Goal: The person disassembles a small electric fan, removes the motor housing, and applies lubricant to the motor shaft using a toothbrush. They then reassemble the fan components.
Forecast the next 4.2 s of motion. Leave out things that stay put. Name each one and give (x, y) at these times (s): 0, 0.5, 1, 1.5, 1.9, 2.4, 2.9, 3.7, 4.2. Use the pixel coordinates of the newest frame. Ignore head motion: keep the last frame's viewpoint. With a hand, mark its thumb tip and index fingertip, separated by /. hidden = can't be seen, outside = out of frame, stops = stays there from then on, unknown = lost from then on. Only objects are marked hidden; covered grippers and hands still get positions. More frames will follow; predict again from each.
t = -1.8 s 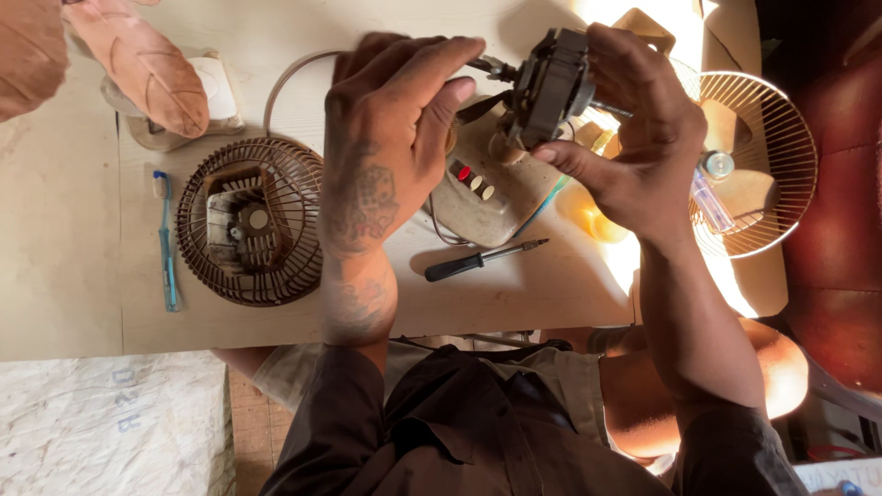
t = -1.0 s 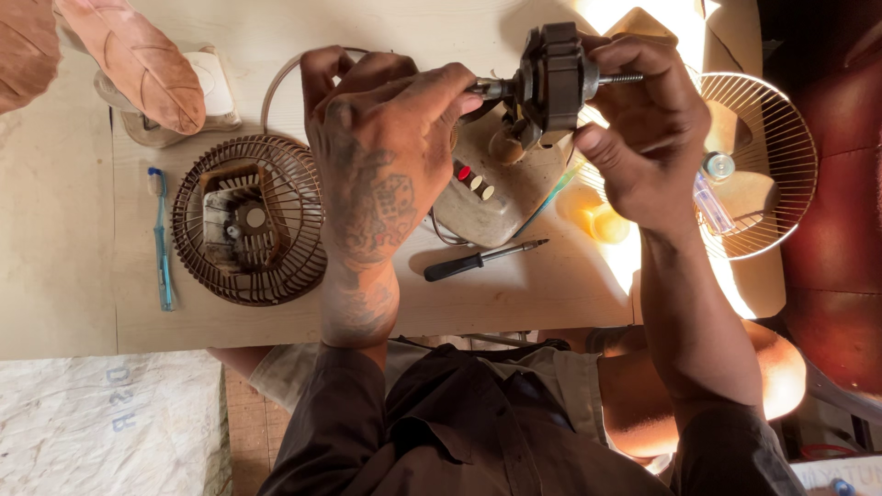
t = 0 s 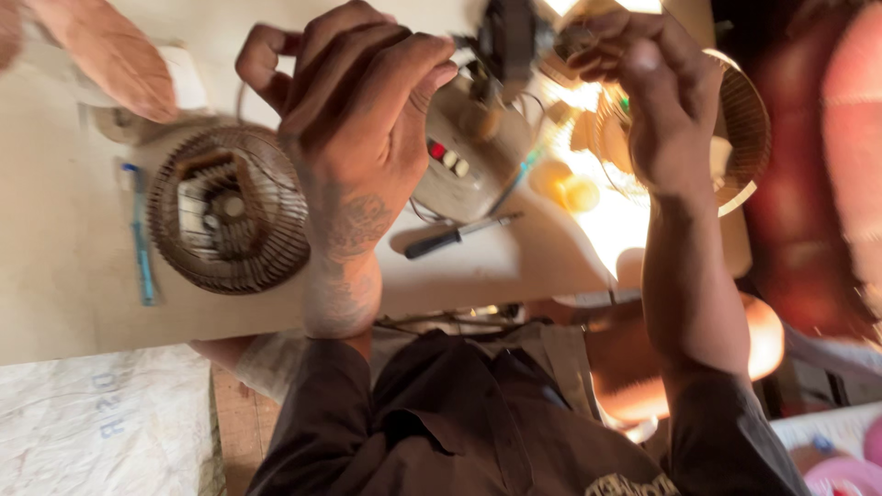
dark fan motor with shaft: (507, 39) (486, 78) (486, 78) (486, 78) (486, 78) (486, 78) (486, 78) (486, 78) (506, 28)
small jar of yellow grease: (572, 192) (572, 192) (567, 190) (502, 223) (474, 208) (466, 207) (509, 216) (550, 196) (550, 196)
left hand: (452, 64)/(442, 56) (543, 243)/(541, 221) (531, 269)/(527, 238) (527, 240)/(499, 185) (504, 224)/(456, 172) (492, 225)/(448, 176) (534, 238)/(497, 182) (547, 238)/(532, 189) (520, 123)/outside
right hand: (634, 53)/(598, 41) (570, 224)/(577, 160) (567, 220)/(581, 169) (504, 256)/(516, 192) (530, 148)/(543, 145) (526, 149)/(535, 133) (544, 178)/(541, 167) (539, 210)/(569, 139) (506, 91)/outside

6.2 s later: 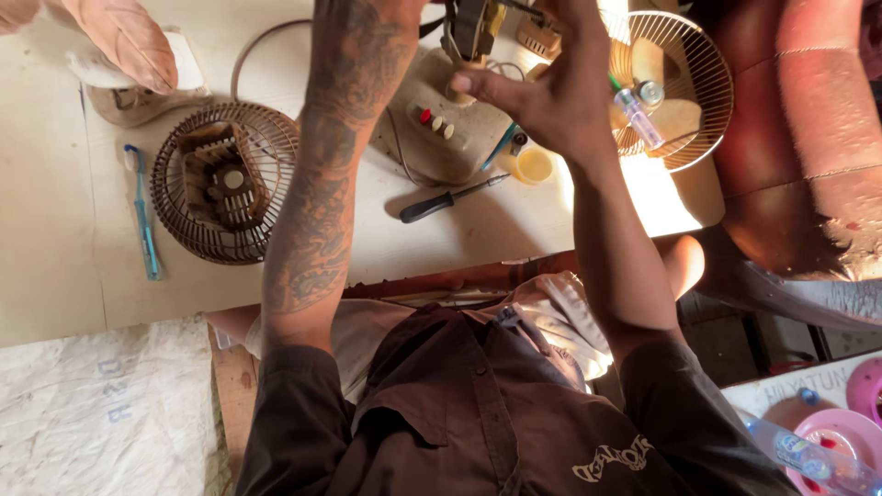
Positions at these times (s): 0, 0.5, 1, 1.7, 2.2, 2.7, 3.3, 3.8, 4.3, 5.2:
dark fan motor with shaft: (474, 23) (476, 3) (475, 29) hidden hidden hidden hidden hidden hidden hidden
small jar of yellow grease: (532, 165) (532, 165) (532, 165) (529, 162) (523, 189) (525, 200) (518, 192) (520, 185) (518, 178) (525, 182)
right hand: (457, 74)/outside (444, 37)/outside (474, 55)/outside (515, 183)/(544, 135) (511, 209)/(534, 162) (513, 218)/(533, 170) (506, 198)/(510, 164) (507, 191)/(518, 159) (546, 178)/(556, 148) (612, 154)/(618, 139)

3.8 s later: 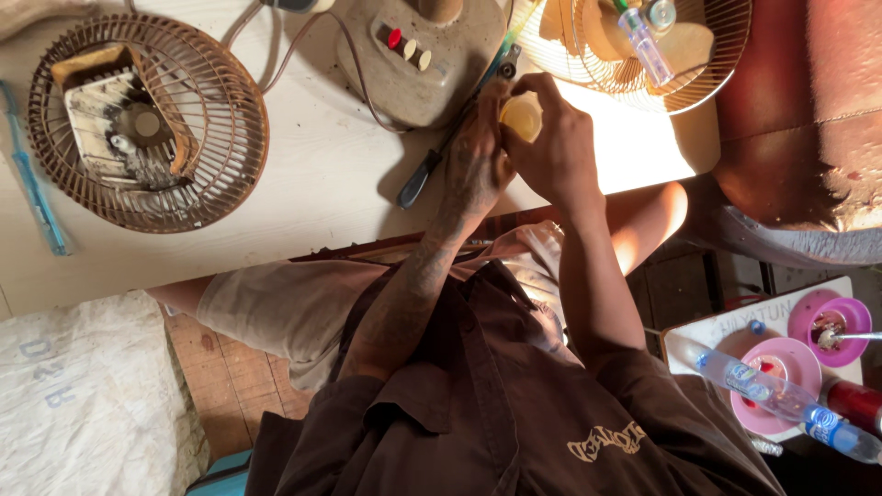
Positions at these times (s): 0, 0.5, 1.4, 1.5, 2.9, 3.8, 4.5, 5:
small jar of yellow grease: (520, 117) (516, 106) (527, 113) (530, 122) (526, 123) (515, 130) (545, 104) (547, 97)
blue-green toothbrush: (506, 44) (506, 44) (506, 44) (506, 44) hidden (559, 27) (675, 113) (675, 113)
left hand: (513, 131)/(501, 84) (531, 126)/(494, 80) (540, 134)/(504, 93) (541, 139)/(508, 99) (535, 143)/(503, 99) (525, 151)/(494, 104) (551, 125)/(520, 79) (558, 124)/(520, 71)
right hand: (502, 124)/(519, 83) (554, 111)/(570, 71) (635, 82)/(644, 61) (621, 32)/(621, 18) unknown

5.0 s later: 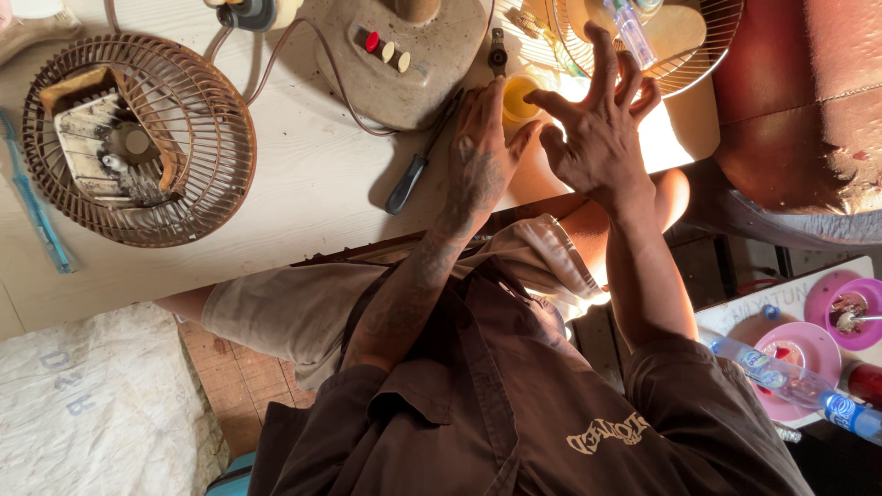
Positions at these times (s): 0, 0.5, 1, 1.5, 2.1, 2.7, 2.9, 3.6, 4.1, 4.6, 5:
left hand: (542, 123)/(500, 73) (508, 159)/(478, 103) (360, 18)/outside outside outside outside outside outside outside outside outside
right hand: (552, 138)/(540, 108) (574, 111)/(547, 75) (593, 86)/outside (571, 27)/outside (500, 72)/outside outside outside outside outside outside outside

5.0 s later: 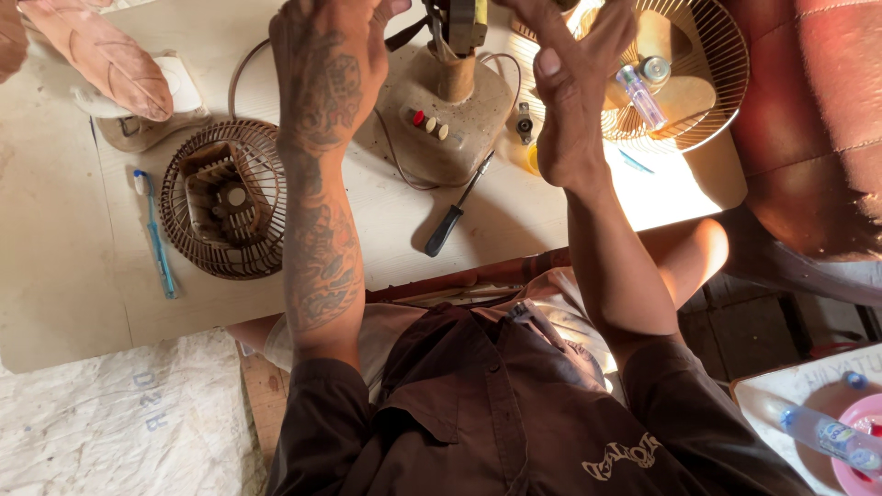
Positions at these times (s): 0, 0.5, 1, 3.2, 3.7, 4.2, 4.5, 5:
dark fan motor with shaft: (460, 23) (461, 10) (452, 6) (460, 28) outside outside outside outside
left hand: (388, 6)/outside (399, 6)/outside (430, 16)/outside (411, 5)/outside outside outside outside outside
right hand: (550, 64)/outside (463, 42)/outside (453, 66)/outside (553, 151)/(542, 59) (497, 74)/outside (463, 13)/outside (469, 6)/outside (489, 5)/outside

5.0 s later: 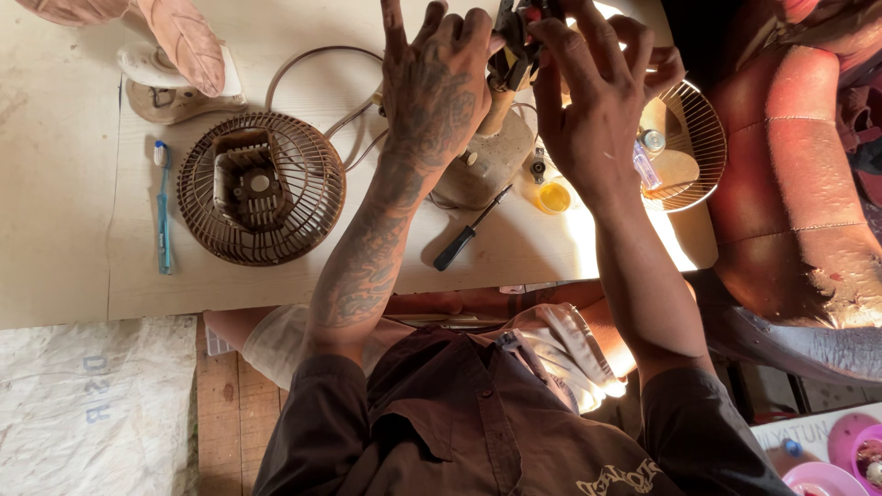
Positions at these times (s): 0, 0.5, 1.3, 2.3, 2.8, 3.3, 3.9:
dark fan motor with shaft: (521, 39) (532, 36) (526, 40) (536, 29) stops
left hand: (492, 44)/(477, 40) (493, 48)/(494, 6) (464, 48)/(481, 15) (480, 44)/(472, 43) (475, 34)/(479, 36) (487, 46)/(480, 24) (486, 36)/(480, 28)
right hand: (551, 62)/(537, 27) (548, 66)/(547, 27) (563, 104)/(539, 26) (552, 135)/(540, 43) (546, 131)/(538, 31) (549, 143)/(531, 45) (557, 138)/(527, 44)

